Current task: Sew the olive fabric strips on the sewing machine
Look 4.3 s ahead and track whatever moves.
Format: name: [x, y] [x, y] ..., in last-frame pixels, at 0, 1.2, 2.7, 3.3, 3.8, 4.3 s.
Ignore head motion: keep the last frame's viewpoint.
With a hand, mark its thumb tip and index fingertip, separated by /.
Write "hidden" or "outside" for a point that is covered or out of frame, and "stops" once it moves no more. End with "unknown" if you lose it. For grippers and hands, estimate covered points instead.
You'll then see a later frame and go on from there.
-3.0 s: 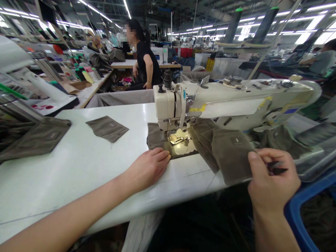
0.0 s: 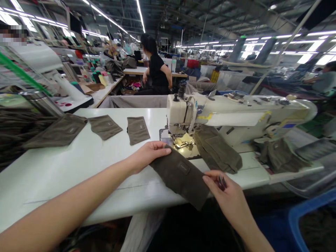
olive fabric strip with label: [180, 175] [171, 169] [171, 158] [171, 154] [170, 148] hidden
olive fabric strip with label: hidden [223, 149] [223, 149] [223, 149] [223, 149] [245, 150]
small dark thread snips: [222, 183] hidden [191, 203] [190, 192] [227, 162] [271, 170]
left hand: [173, 152]/[171, 154] [171, 142]/[168, 145] [174, 186]/[180, 183] [173, 187]/[180, 179] [174, 177]/[179, 170] unknown
right hand: [205, 176]/[204, 176] [190, 192]/[183, 191] [191, 196]/[182, 189] [193, 188]/[183, 181] [222, 158]/[224, 156] [262, 157]/[258, 158]

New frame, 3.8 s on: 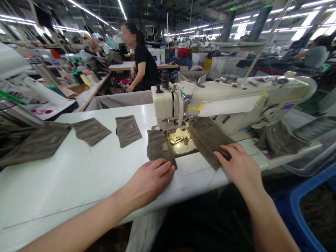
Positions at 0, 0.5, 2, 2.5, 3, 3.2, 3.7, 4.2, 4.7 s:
olive fabric strip with label: [160, 148] hidden [153, 127] [152, 125] [149, 125] [138, 123] [132, 123] stops
olive fabric strip with label: [216, 140] [242, 141] [243, 151] [245, 152] [224, 160] [215, 163] [188, 180] [189, 180] [201, 170]
small dark thread snips: [225, 153] [271, 159] [275, 164] [277, 164] [260, 166] [253, 167] [222, 172] [231, 172] [262, 160]
right hand: [219, 150]/[221, 148] [260, 145]/[256, 146] [263, 151]/[260, 152] [264, 152]/[262, 151] unknown

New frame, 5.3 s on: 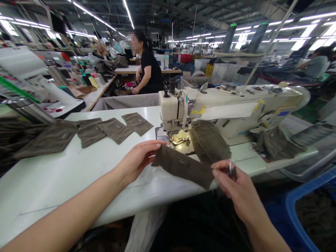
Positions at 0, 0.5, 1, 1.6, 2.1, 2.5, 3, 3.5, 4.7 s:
olive fabric strip with label: [183, 167] [168, 173] [167, 171] [167, 169] [166, 168] [166, 167] [165, 159] [165, 153] [161, 138]
small dark thread snips: [232, 171] [202, 192] [194, 195] hidden hidden hidden [190, 201] [187, 191] [217, 161]
left hand: [162, 146]/[166, 145] [169, 143]/[167, 145] [168, 141]/[166, 144] [167, 140]/[165, 143] [168, 139]/[165, 142] [167, 138]/[164, 138] [171, 195]/[179, 186] [174, 186]/[177, 178] [171, 160]/[173, 155]
right hand: [213, 169]/[213, 172] [186, 187]/[187, 188] [187, 190]/[183, 190] [186, 188]/[182, 190] [187, 186]/[182, 190] [187, 186]/[181, 189] [191, 192]/[180, 186] [188, 186]/[178, 180] [209, 157]/[212, 156]

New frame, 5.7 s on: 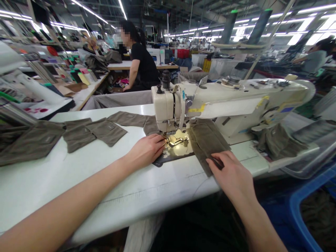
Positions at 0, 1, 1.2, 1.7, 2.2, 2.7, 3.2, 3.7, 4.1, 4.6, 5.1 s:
olive fabric strip with label: [107, 132] [107, 132] [107, 132] [91, 150] [99, 153] [92, 155] hidden hidden hidden hidden hidden
olive fabric strip with label: [128, 119] [128, 119] [131, 124] [119, 147] [95, 142] hidden hidden hidden hidden hidden hidden
olive fabric strip with label: [152, 127] [148, 138] [141, 144] [151, 186] [107, 162] [117, 145] [88, 150] [71, 140] [77, 145] [19, 148] [28, 148]
small dark thread snips: [217, 162] hidden hidden hidden hidden [111, 130] hidden hidden hidden hidden hidden
left hand: [166, 147]/[168, 144] [136, 135]/[144, 133] [132, 133]/[131, 128] [110, 169]/[113, 164] [80, 149]/[91, 145] [116, 170]/[119, 166] [78, 174]/[83, 172] [48, 169]/[53, 166] [54, 169]/[57, 165] outside/[14, 162] [12, 180]/[24, 170]
right hand: [210, 159]/[212, 158] [158, 158]/[153, 150] [147, 164]/[145, 162] [139, 159]/[135, 151] [112, 132]/[113, 135] [110, 135]/[113, 129] [90, 136]/[93, 130] [76, 129]/[81, 124] [72, 132]/[77, 128] [49, 130]/[56, 123] [45, 132]/[57, 130]

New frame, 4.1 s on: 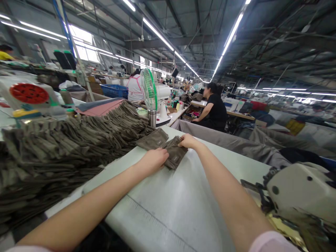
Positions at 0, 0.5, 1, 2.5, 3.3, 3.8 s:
olive fabric strip with label: [175, 153] [156, 139] [157, 140] [173, 213] outside outside
left hand: [163, 163]/[164, 161] [141, 148]/[149, 144] [147, 156]/[151, 152] [178, 184]/[180, 160] [197, 187]/[203, 178] [210, 205]/[217, 186]
right hand: [175, 141]/[177, 139] [170, 135]/[173, 132] [166, 134]/[168, 135] [193, 173]/[195, 161] [225, 196]/[221, 196] [223, 198]/[219, 189]

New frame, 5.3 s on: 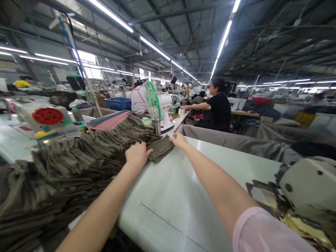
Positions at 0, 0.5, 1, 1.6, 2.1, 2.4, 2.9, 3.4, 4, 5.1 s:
olive fabric strip with label: [160, 148] [171, 148] [188, 148] stops
small dark thread snips: hidden [205, 201] outside hidden hidden outside outside outside hidden outside
right hand: [168, 135]/[171, 133] [194, 195]/[194, 199] outside outside unknown

